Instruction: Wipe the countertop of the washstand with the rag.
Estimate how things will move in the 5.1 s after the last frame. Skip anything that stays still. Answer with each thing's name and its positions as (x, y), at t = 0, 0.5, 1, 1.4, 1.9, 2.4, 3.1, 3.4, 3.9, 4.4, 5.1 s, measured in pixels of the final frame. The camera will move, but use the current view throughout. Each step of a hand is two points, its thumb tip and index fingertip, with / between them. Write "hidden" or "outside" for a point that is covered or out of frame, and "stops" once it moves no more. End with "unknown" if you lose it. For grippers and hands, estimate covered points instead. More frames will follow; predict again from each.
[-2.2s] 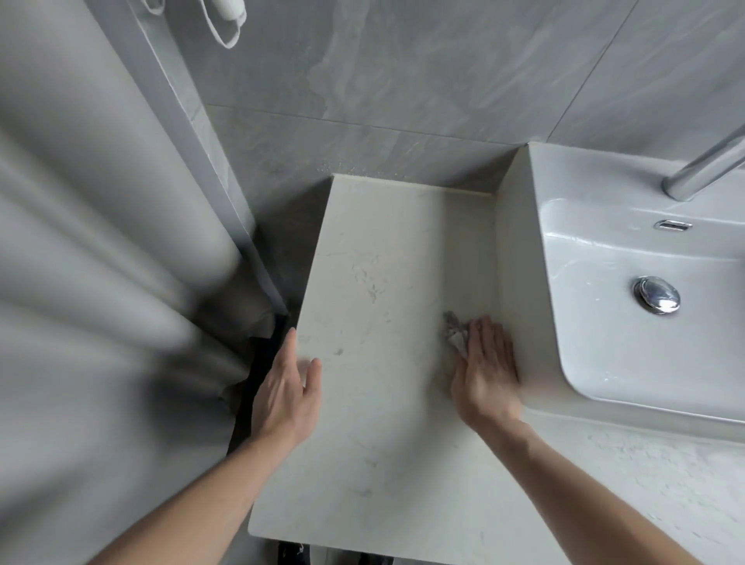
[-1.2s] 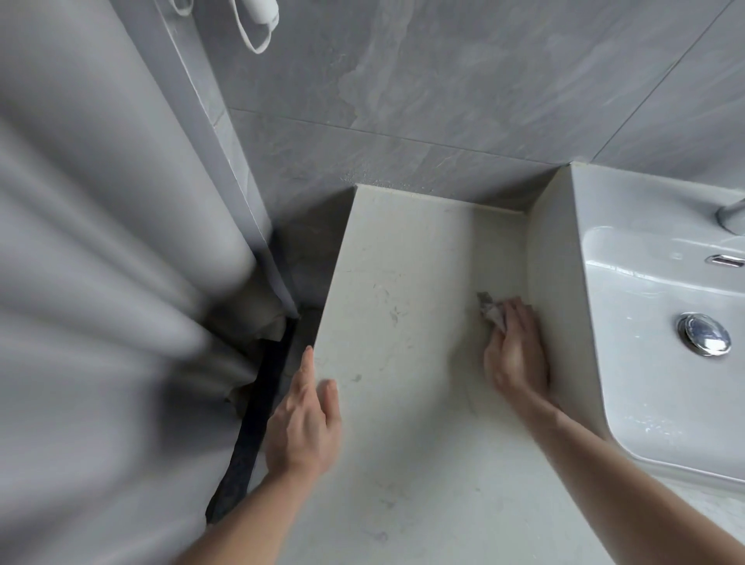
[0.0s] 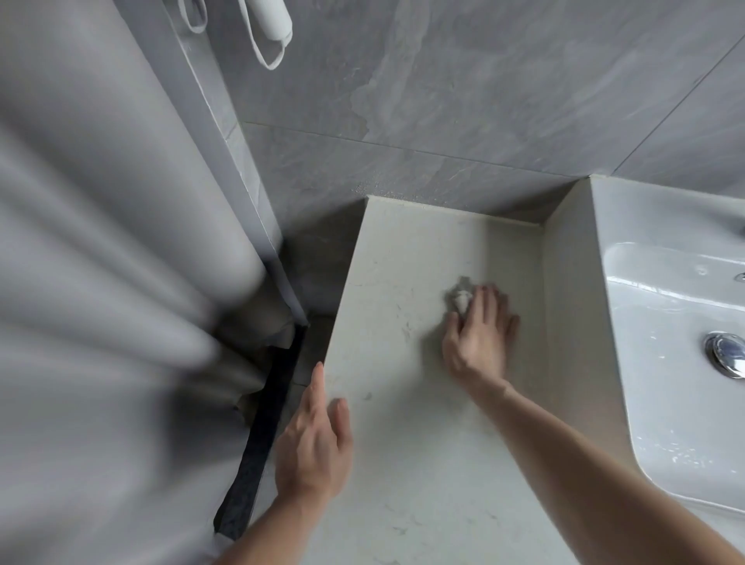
small grey rag: (463, 298) (371, 311) (481, 254) (376, 221) (507, 238) (451, 220) (500, 252) (468, 242) (380, 256) (479, 275) (451, 290)
right hand: (454, 317)/(478, 295) (375, 327)/(381, 295) (474, 268)/(497, 254) (371, 234)/(389, 210) (500, 250)/(516, 241) (433, 236)/(467, 220) (495, 267)/(512, 251) (455, 259)/(482, 240) (383, 271)/(392, 243) (470, 296)/(494, 277) (449, 309)/(467, 282)

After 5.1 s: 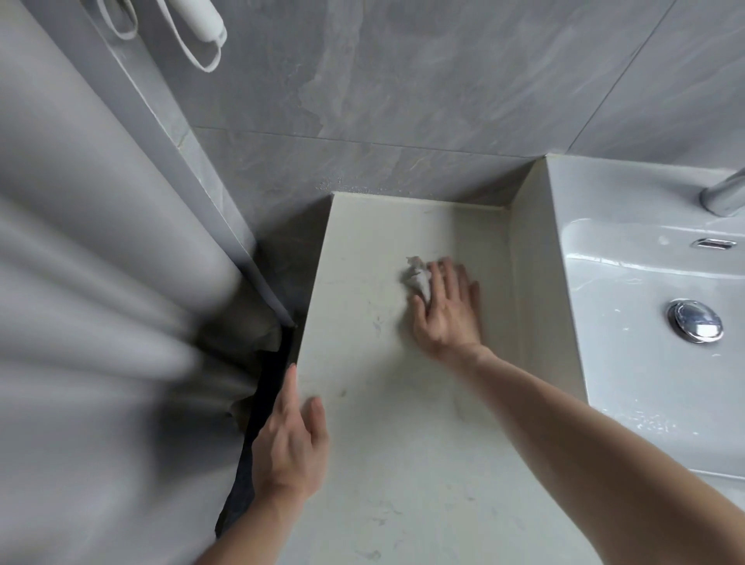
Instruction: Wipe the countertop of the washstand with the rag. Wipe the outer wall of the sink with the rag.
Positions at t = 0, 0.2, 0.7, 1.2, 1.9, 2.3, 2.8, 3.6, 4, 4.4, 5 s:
small grey rag: (420, 280) (461, 298) (380, 340) (326, 355) (445, 446) (391, 364) (334, 485) (624, 535) (503, 487) outside (570, 520)
left hand: (315, 397)/(290, 365) (315, 399)/(289, 366) (315, 397)/(292, 366) (317, 399)/(292, 368) (313, 397)/(288, 366) (308, 399)/(290, 365) (293, 397)/(290, 367) (297, 399)/(291, 365) (310, 415)/(294, 378) outside/(470, 500) outside/(519, 530)
right hand: (419, 298)/(436, 270) (453, 315)/(477, 293) (382, 363)/(391, 321) (333, 373)/(333, 331) (445, 478)/(465, 428) (388, 386)/(406, 346) (340, 519)/(347, 456) (595, 546)/(651, 538) (508, 520)/(519, 462) outside (570, 543)/(559, 528)

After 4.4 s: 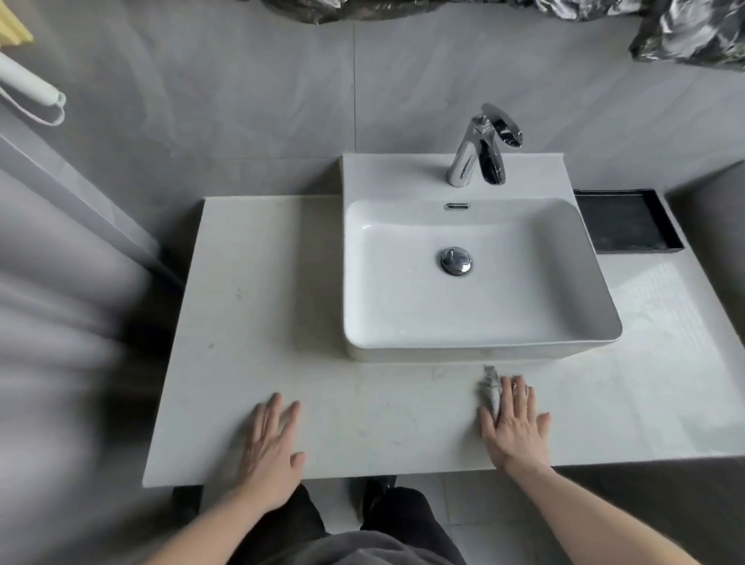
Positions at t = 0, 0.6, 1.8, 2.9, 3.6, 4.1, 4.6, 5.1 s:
small grey rag: (492, 393) (359, 399) (289, 277) (337, 213) (340, 236) (343, 186) (341, 246) (339, 231)
left hand: (298, 446)/(293, 397) (320, 438)/(320, 408) (279, 281)/(280, 297) (339, 224)/(350, 230) (340, 239)/(349, 241) (349, 202)/(349, 197) (343, 246)/(352, 252) (342, 230)/(349, 235)
right hand: (488, 405)/(513, 380) (347, 408)/(360, 408) (406, 324)/(406, 306) (397, 326)/(398, 307) stops

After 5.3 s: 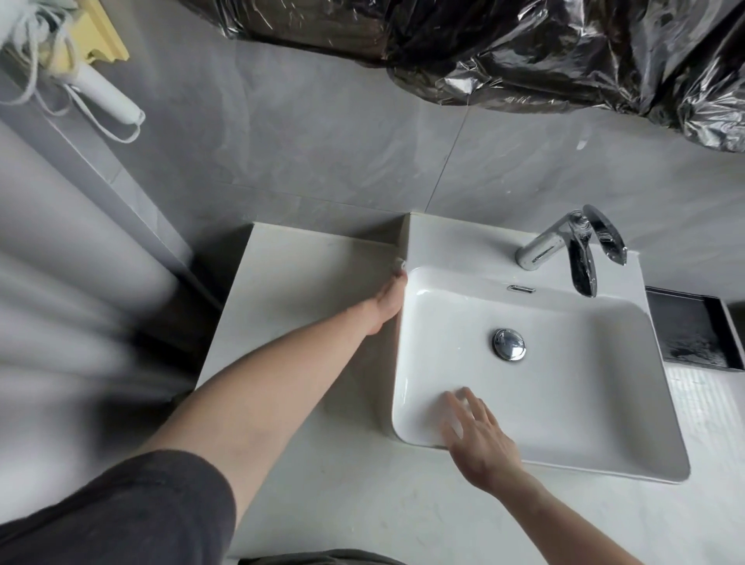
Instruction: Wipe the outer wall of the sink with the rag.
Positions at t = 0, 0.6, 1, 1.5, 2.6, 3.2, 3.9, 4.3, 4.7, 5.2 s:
small grey rag: (400, 268) (382, 402) (398, 298) (390, 377) (433, 456) (400, 449) (444, 459) (590, 479) (445, 460) (530, 474)
left hand: (404, 269)/(402, 268) (393, 407)/(396, 444) (409, 298)/(403, 298) (404, 373)/(397, 371) (410, 469)/(418, 479) (395, 402)/(378, 381) (397, 408)/(394, 408) (392, 408)/(389, 411) (398, 409)/(397, 408) (400, 409)/(405, 411)
right hand: (449, 422)/(447, 388) (451, 427)/(439, 412) (449, 429)/(439, 432) (454, 444)/(442, 440) (444, 462)/(432, 452) (402, 467)/(412, 458) (459, 466)/(455, 446) (603, 479)/(614, 454) (460, 460)/(468, 456) (544, 467)/(544, 472)

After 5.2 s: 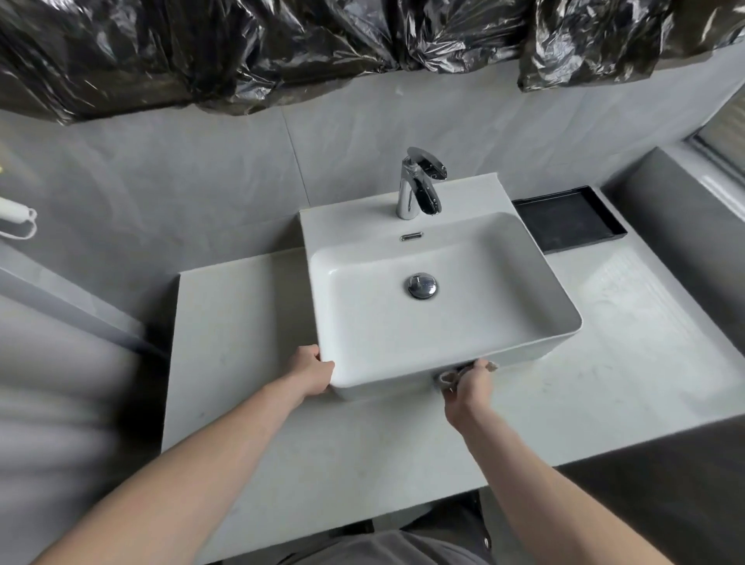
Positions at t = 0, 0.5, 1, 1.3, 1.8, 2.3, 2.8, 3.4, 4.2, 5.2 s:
small grey rag: (456, 375) (390, 389) (517, 356) (496, 362) (575, 314) (530, 250) (491, 189) (480, 188) (497, 178) (520, 227)
left hand: (329, 365)/(334, 365) (326, 366)/(331, 366) (325, 367)/(332, 364) (324, 368)/(324, 357) (331, 363)/(308, 334) (327, 333)/(303, 304) (321, 329)/(300, 308) (321, 329)/(302, 304) (318, 333)/(298, 308) (319, 335)/(305, 315)
right hand: (468, 366)/(462, 368) (405, 377)/(398, 359) (527, 358)/(525, 344) (509, 369)/(524, 365) (573, 312)/(561, 312) (530, 255)/(534, 233) (490, 194)/(496, 180) (471, 209)/(459, 191) (498, 190)/(497, 175) (525, 228)/(511, 223)

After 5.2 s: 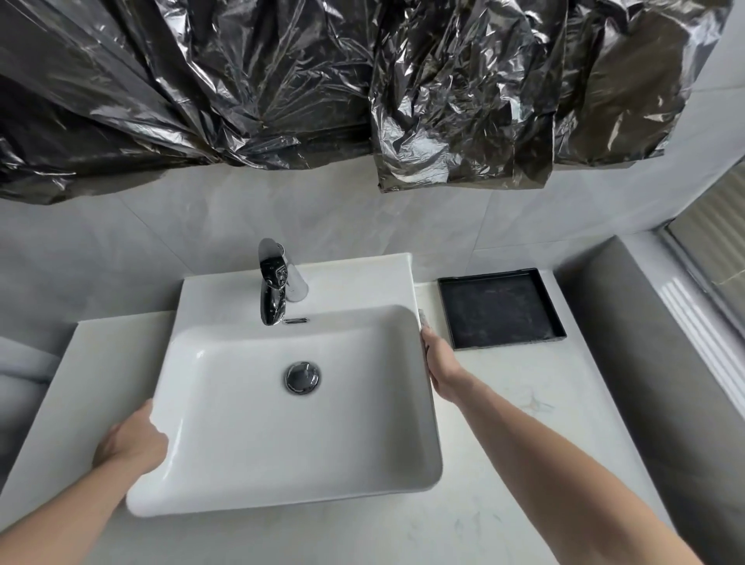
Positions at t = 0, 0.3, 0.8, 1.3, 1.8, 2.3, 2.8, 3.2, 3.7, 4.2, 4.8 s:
small grey rag: (424, 323) (442, 428) (432, 369) (439, 486) (403, 466) (311, 480) (276, 491) (139, 484) (161, 373) (168, 335) (184, 321)
left hand: (151, 436)/(153, 404) (155, 434)/(148, 397) (151, 440)/(149, 402) (151, 443)/(152, 410) (146, 444)/(153, 407) (134, 445)/(157, 422) (132, 443)/(156, 414) (118, 441)/(144, 422) (113, 466)/(150, 432) (132, 446)/(133, 446) (133, 447)/(146, 443)
right hand: (423, 327)/(419, 313) (438, 428)/(424, 404) (423, 370)/(413, 357) (441, 463)/(424, 475) (384, 480)/(376, 491) (268, 498)/(279, 510) (277, 493)/(288, 499) (135, 500)/(148, 500) (155, 391)/(161, 384) (180, 352)/(179, 346) (210, 341)/(192, 309)

